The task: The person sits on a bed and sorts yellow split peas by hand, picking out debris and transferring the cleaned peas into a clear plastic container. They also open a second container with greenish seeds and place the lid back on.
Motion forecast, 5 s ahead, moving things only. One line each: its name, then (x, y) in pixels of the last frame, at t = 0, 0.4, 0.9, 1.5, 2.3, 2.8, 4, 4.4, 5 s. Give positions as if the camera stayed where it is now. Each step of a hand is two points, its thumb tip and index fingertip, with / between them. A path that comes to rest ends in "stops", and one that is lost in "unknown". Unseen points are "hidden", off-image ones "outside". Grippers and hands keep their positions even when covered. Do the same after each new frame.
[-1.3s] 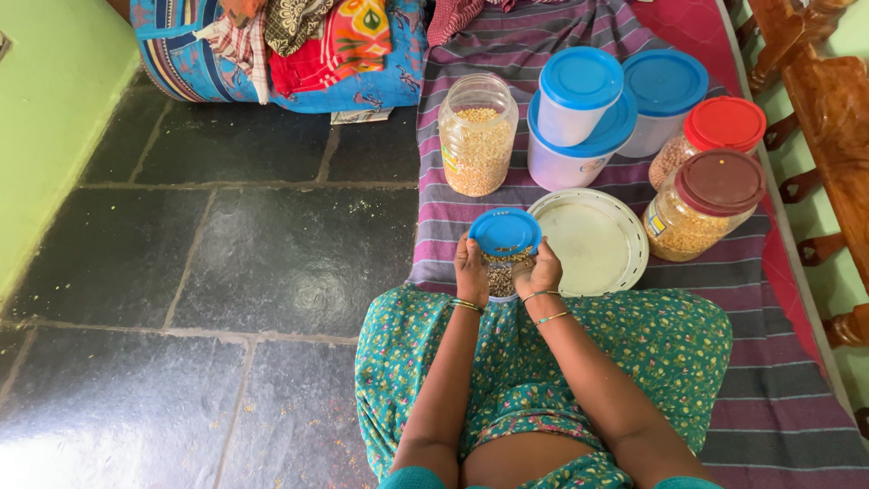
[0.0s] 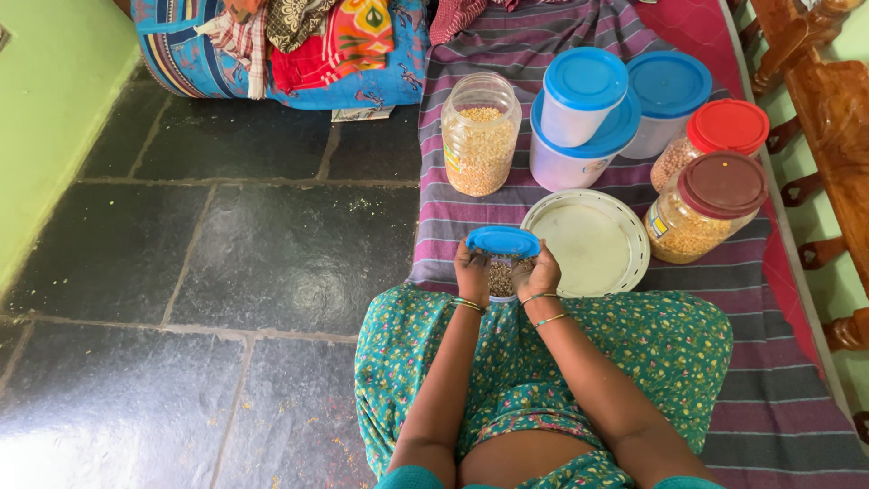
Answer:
round blue plastic lid: (504, 242) (504, 249) (503, 253) (512, 247) (516, 232) (439, 231) (495, 242) (502, 253) (498, 253)
left hand: (485, 247)/(480, 233) (486, 249)/(485, 243) (487, 245)/(482, 244) (493, 245)/(491, 245) (489, 237)/(494, 227) (425, 252)/(427, 238) (464, 246)/(468, 237) (450, 242)/(461, 236) (446, 246)/(458, 239)
right hand: (545, 236)/(532, 229) (546, 236)/(525, 229) (547, 238)/(526, 230) (536, 239)/(521, 234) (503, 254)/(502, 241) (551, 219)/(519, 221) (513, 248)/(515, 232) (521, 258)/(518, 246) (519, 263)/(517, 250)

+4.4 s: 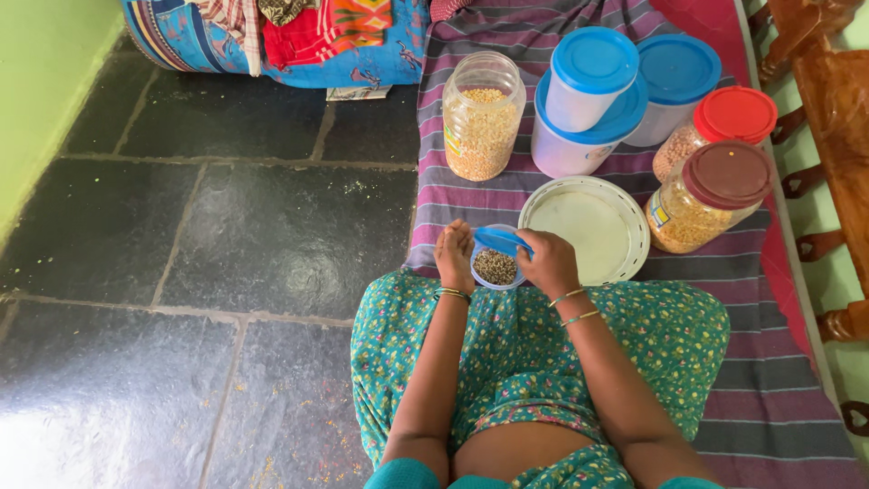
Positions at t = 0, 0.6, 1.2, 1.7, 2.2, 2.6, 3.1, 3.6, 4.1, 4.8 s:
round blue plastic lid: (501, 242) (497, 241) (497, 255) (512, 236) (550, 223) (550, 233) (528, 230) (564, 212) (564, 234) (563, 234)
small translucent container with greenish seeds: (497, 264) (497, 264) (495, 271) (500, 262) (547, 279) (557, 308) (563, 334) (593, 302) (594, 342) (613, 347)
left hand: (449, 230)/(459, 223) (444, 233)/(456, 226) (451, 237)/(460, 232) (481, 233)/(486, 220) (550, 284)/(508, 186) (561, 288)/(508, 200) (465, 257)/(513, 203) (558, 266)/(507, 185) (518, 272)/(528, 203) (521, 290)/(523, 199)
right hand: (520, 247)/(518, 235) (518, 252)/(516, 239) (502, 292)/(493, 264) (503, 271)/(516, 237) (560, 287)/(553, 226) (561, 292)/(556, 226) (616, 310)/(587, 202) (563, 263)/(600, 195) (602, 279)/(600, 230) (588, 301)/(610, 218)

